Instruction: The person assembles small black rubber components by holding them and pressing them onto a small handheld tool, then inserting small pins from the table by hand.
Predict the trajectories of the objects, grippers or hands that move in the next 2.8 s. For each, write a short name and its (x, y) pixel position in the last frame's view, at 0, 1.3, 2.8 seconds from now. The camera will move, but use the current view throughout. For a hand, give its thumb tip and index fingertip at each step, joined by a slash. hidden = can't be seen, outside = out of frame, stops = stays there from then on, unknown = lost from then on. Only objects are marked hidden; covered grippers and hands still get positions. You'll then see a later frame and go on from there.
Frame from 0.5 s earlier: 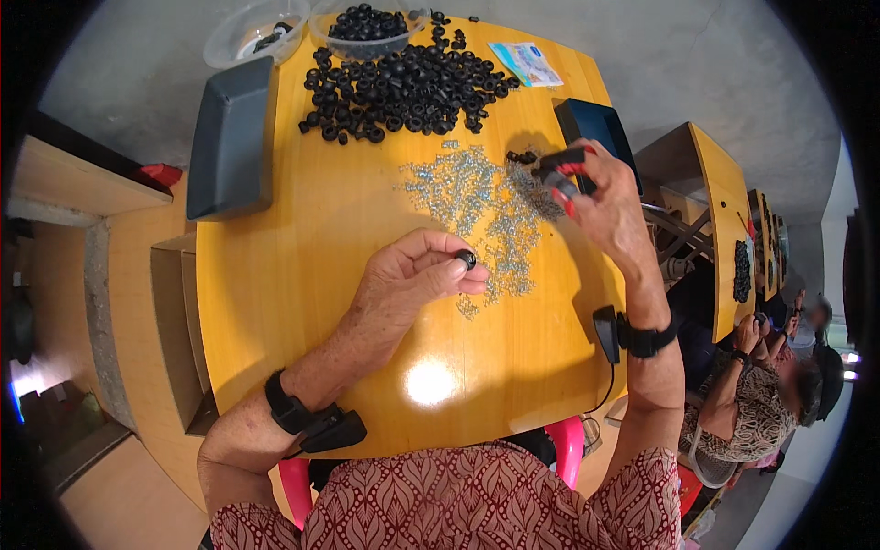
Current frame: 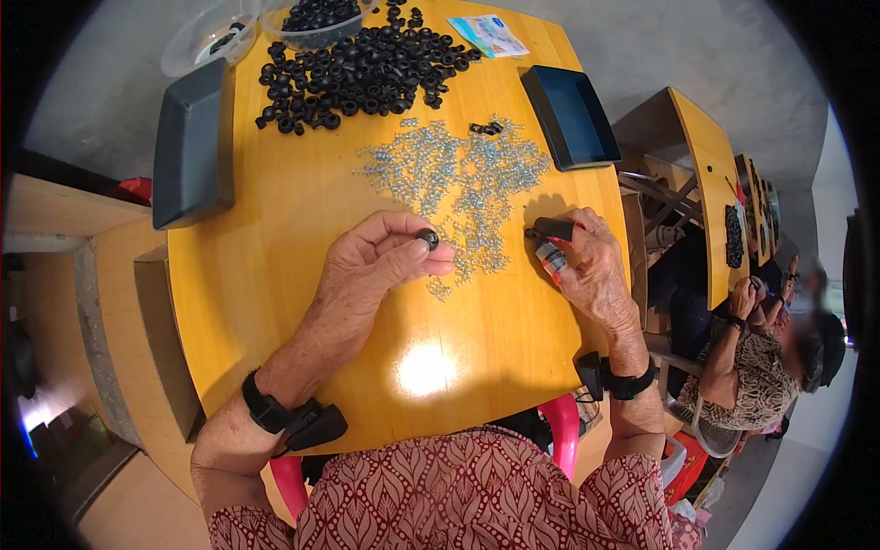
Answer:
right hand: (551, 254)/(552, 234) (545, 253)/(556, 245) (449, 270)/(445, 238)

